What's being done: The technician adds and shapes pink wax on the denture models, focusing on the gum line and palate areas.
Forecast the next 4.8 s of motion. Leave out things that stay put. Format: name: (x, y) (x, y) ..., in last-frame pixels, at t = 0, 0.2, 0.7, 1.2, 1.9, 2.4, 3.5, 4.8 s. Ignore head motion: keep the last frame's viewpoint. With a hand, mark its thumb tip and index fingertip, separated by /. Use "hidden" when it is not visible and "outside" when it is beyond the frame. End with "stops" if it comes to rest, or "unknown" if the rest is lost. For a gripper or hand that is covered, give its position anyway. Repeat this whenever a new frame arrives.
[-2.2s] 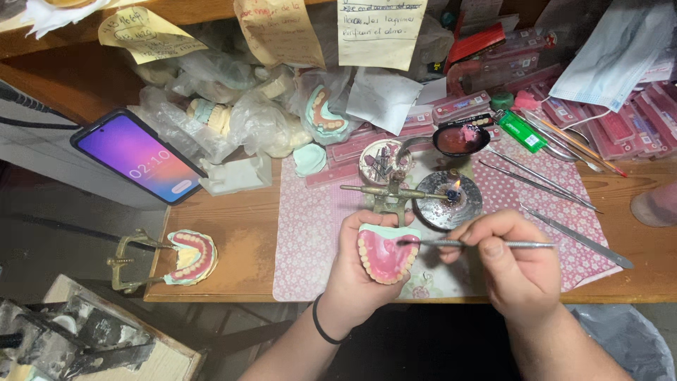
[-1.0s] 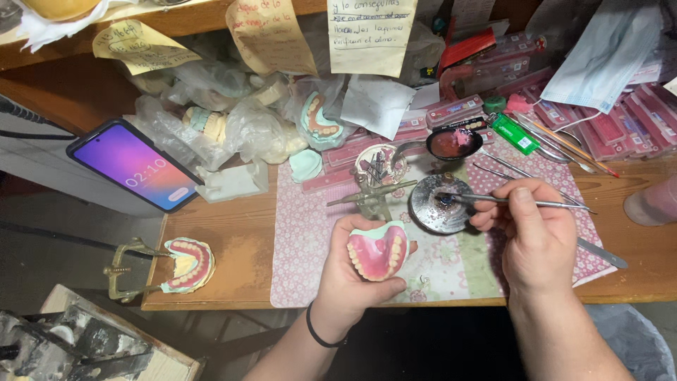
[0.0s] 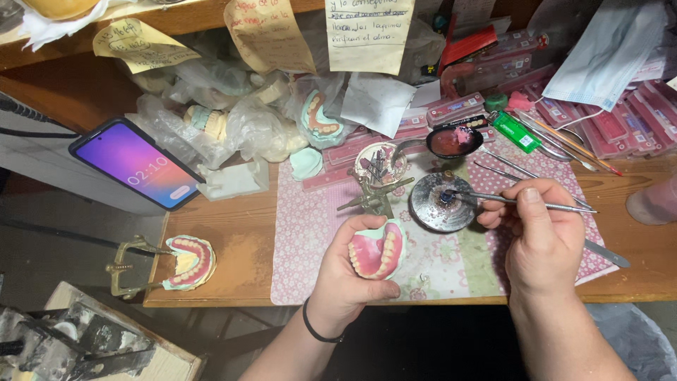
upper wax denture on green cast with brass articulator arm: (376, 249) (371, 249) (366, 251) (364, 250) (363, 248) (365, 248) (375, 256) (383, 218)
metal wax spatula: (517, 202) (517, 205) (458, 264) (464, 255) (451, 255) (438, 248) (465, 228) (526, 161)
left hand: (400, 293)/(380, 226) (394, 296)/(375, 222) (386, 298)/(368, 225) (386, 297)/(369, 226) (380, 297)/(367, 224) (384, 295)/(370, 225) (399, 295)/(374, 225) (398, 244)/(375, 191)
right hand: (526, 188)/(513, 195) (525, 192)/(508, 198) (469, 273)/(449, 262) (481, 260)/(459, 254) (471, 258)/(450, 254) (457, 242)/(439, 245) (484, 225)/(461, 224) (536, 151)/(516, 152)

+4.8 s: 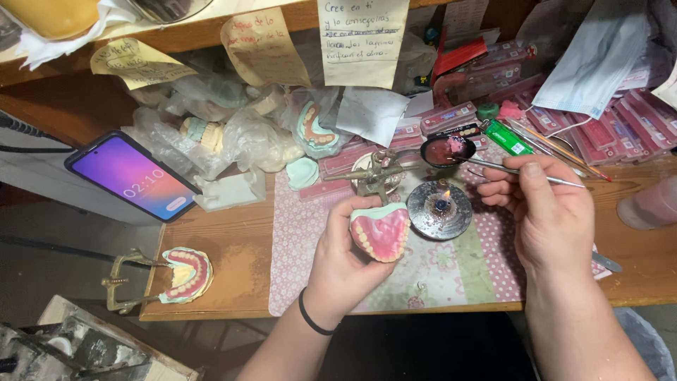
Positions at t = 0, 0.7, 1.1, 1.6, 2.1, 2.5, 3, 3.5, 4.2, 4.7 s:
metal wax spatula: (518, 171) (461, 231) (464, 237) (470, 235) (512, 180) (513, 193) (455, 237) (459, 243) (497, 210) (503, 211)
left hand: (395, 255)/(372, 203) (391, 264)/(378, 210) (395, 265)/(378, 209) (391, 263)/(378, 210) (399, 265)/(374, 212) (407, 272)/(375, 214) (409, 274)/(374, 219) (409, 273)/(374, 219) (394, 261)/(373, 204) (387, 261)/(370, 207)
right hand: (528, 162)/(509, 162) (476, 232)/(456, 227) (475, 239)/(458, 235) (484, 234)/(467, 234) (520, 171)/(505, 172) (525, 188)/(506, 187) (470, 242)/(453, 236) (472, 245)/(455, 243) (510, 199)/(497, 204) (516, 200)/(502, 204)

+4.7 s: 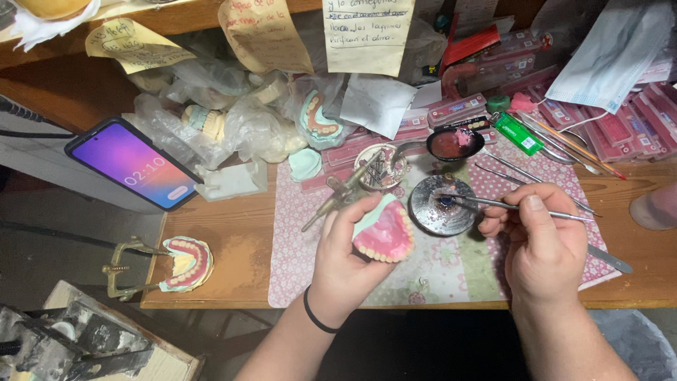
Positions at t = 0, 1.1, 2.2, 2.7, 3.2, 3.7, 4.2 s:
metal wax spatula: (514, 207) (519, 208) (461, 241) (463, 242) (464, 243) (467, 244) (471, 246)
left hand: (390, 257)/(375, 200) (397, 249)/(374, 183) (405, 248)/(382, 186) stops
right hand: (529, 197)/(512, 200) (530, 196)/(510, 203) (471, 246)/(453, 239) (471, 245)/(454, 239) (473, 246)/(456, 240) (476, 246)/(458, 242) (480, 246)/(462, 245)

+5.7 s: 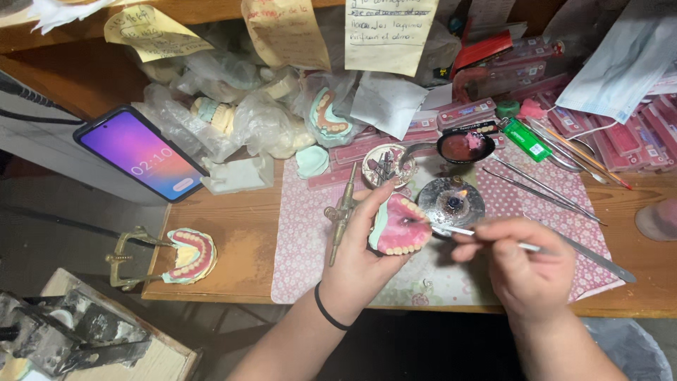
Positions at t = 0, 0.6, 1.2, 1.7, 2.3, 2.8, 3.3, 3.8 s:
metal wax spatula: (481, 236) (467, 246) (475, 245) (486, 244) (533, 183) (486, 245) (469, 259) (485, 258)
right hand: (497, 246)/(480, 231) (478, 253)/(460, 243) (486, 251)/(469, 243) (496, 247)/(480, 245) (539, 173)/(523, 171) (503, 254)/(485, 244) (481, 269)/(463, 256) (501, 263)/(479, 258)

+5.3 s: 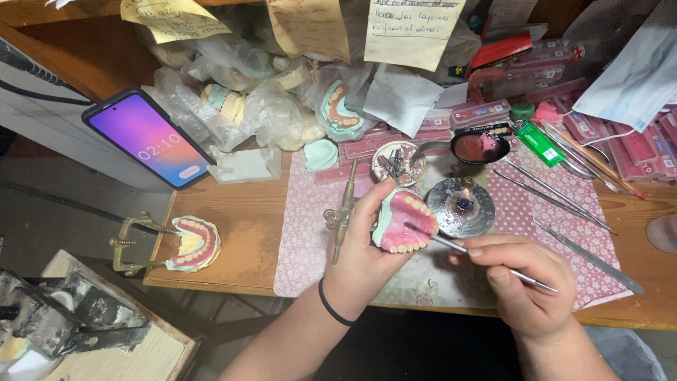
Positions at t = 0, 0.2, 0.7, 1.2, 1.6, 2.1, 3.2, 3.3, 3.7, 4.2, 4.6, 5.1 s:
metal wax spatula: (481, 258) (486, 258) (526, 233) (546, 187) (490, 240) (464, 255) (546, 190) (546, 187) (548, 191) (463, 258) (471, 256) (479, 259)
left hand: (425, 245)/(389, 182) (424, 242)/(388, 182) (420, 241)/(387, 181) (423, 244)/(394, 183) (417, 242)/(392, 181) (419, 243)/(392, 180) (418, 241)/(388, 177) (416, 242)/(385, 174) (412, 237)/(382, 173) (408, 235)/(383, 176) (401, 238)/(384, 177) (406, 236)/(384, 176)
right hand: (496, 270)/(478, 256) (500, 269)/(480, 256) (546, 245)/(527, 233) (558, 180)/(542, 179) (514, 261)/(499, 242) (476, 269)/(457, 251) (553, 189)/(541, 180) (556, 183)/(541, 177) (561, 189)/(547, 182) (476, 272)/(457, 256) (482, 268)/(463, 254) (493, 268)/(475, 258)

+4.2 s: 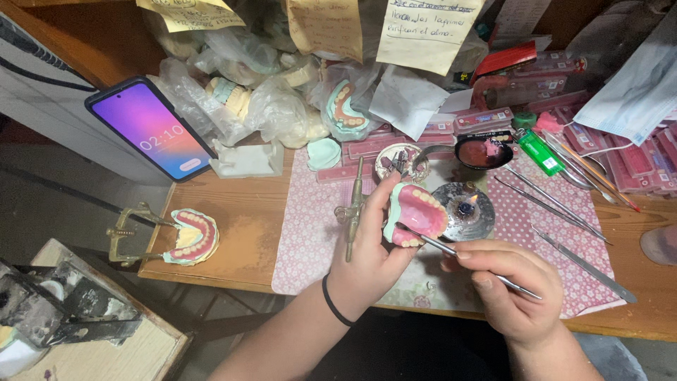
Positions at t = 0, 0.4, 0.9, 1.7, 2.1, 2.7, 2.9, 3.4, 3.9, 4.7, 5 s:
metal wax spatula: (469, 261) (476, 260) (484, 263) (554, 200) (501, 252) (491, 252) (495, 256) (471, 269) (479, 269) (535, 238) (538, 241)
right hand: (482, 276)/(463, 259) (487, 272)/(468, 258) (498, 272)/(479, 262) (567, 197)/(550, 193) (517, 264)/(498, 250) (506, 262)/(488, 249) (511, 265)/(491, 254) (484, 284)/(464, 266) (495, 283)/(474, 266) (541, 229)/(532, 229) (540, 232)/(531, 231)

